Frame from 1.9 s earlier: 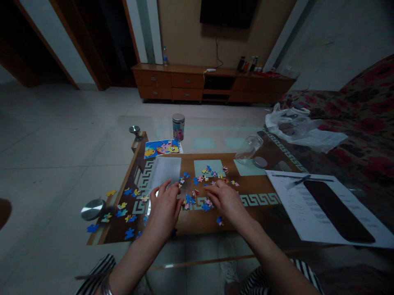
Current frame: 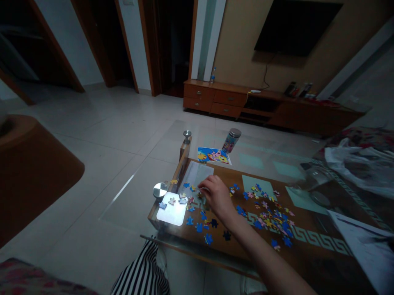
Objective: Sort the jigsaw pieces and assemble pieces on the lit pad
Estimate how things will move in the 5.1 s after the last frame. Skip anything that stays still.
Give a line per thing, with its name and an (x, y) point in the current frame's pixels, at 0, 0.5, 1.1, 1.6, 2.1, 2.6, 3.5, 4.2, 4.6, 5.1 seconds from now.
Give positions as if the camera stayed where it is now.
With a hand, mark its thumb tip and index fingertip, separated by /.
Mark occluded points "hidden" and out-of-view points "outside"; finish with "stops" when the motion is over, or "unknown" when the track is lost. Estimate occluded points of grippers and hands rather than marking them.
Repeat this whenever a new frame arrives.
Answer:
pink and dark jigsaw piece: (276, 193) (276, 193) (276, 193) (276, 193) (276, 193) (276, 193) (276, 193) (276, 193) (276, 192) (291, 203)
right hand: (203, 190)/(199, 191) (279, 199)/(272, 198) (264, 207)/(248, 193) (280, 215)/(264, 198) (282, 207)/(269, 194) (274, 211)/(260, 195) (296, 212)/(282, 197) (274, 214)/(259, 197) (293, 210)/(280, 191) (308, 221)/(291, 201)

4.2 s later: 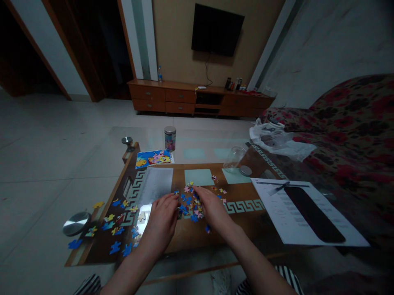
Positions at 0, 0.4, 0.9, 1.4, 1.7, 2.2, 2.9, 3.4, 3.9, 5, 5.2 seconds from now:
pink and dark jigsaw piece: (214, 177) (213, 176) (222, 182) (228, 185) (211, 186) hidden hidden hidden hidden hidden hidden
right hand: (204, 199)/(193, 187) (223, 188)/(214, 174) (232, 194)/(220, 180) (238, 196)/(226, 180) (224, 198)/(211, 185) (224, 200)/(209, 187) (237, 209)/(219, 196) (237, 214)/(223, 212) (238, 205)/(225, 201) (225, 213)/(221, 209) (226, 207)/(224, 205)

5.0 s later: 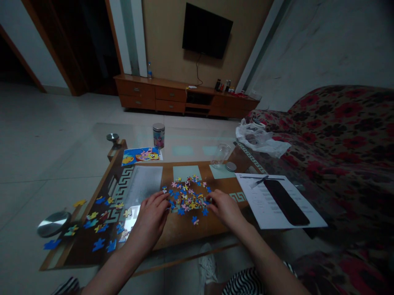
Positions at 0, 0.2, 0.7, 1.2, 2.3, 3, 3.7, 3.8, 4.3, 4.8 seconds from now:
left hand: (165, 208)/(172, 206) (164, 208)/(171, 206) (163, 207)/(170, 206) (175, 222)/(184, 218) (182, 226)/(189, 220) (204, 254)/(204, 229) (199, 255)/(195, 245) (193, 249)/(192, 244) (173, 234)/(171, 219) (176, 232)/(176, 215)
right hand: (211, 204)/(207, 201) (212, 199)/(210, 197) (209, 204)/(206, 202) (204, 199)/(201, 199) (190, 201)/(188, 200) (198, 198)/(192, 196) (190, 206)/(181, 203) (188, 212)/(178, 209) (195, 210)/(187, 208) (200, 202)/(193, 197)

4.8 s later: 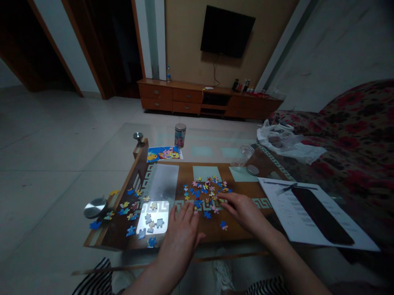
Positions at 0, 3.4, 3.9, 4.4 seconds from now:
right hand: (223, 204)/(215, 198) (206, 182)/(206, 176) (195, 184)/(194, 179) (194, 189)/(191, 182)

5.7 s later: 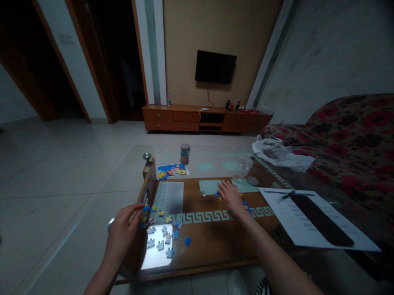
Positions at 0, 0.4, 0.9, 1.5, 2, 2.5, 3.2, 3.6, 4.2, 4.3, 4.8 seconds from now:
yellow jigsaw piece: (132, 208) (132, 208) (132, 208) (132, 208) (132, 208) (133, 208) (131, 212) (129, 215) stops
blue and pink jigsaw piece: (179, 225) (179, 225) (179, 225) (178, 216) (178, 215) (177, 216) (177, 216) (177, 216) (180, 212) stops
left hand: (140, 211)/(143, 207) (126, 215)/(127, 206) (120, 217)/(120, 209) (121, 215)/(124, 209) (121, 213)/(126, 210) (127, 211)/(131, 207) (125, 209)/(125, 215) (129, 216)/(132, 212) (125, 217)/(130, 211) (122, 222)/(126, 213) (117, 244)/(129, 227)
right hand: (219, 191)/(218, 184) (204, 201)/(201, 193) (188, 218)/(183, 215) (183, 213)/(179, 215) (185, 212)/(179, 212) (180, 215)/(176, 216) (181, 215)/(174, 217) (182, 214)/(175, 217) (145, 221)/(138, 215) (148, 221)/(140, 216) (182, 195)/(177, 194)

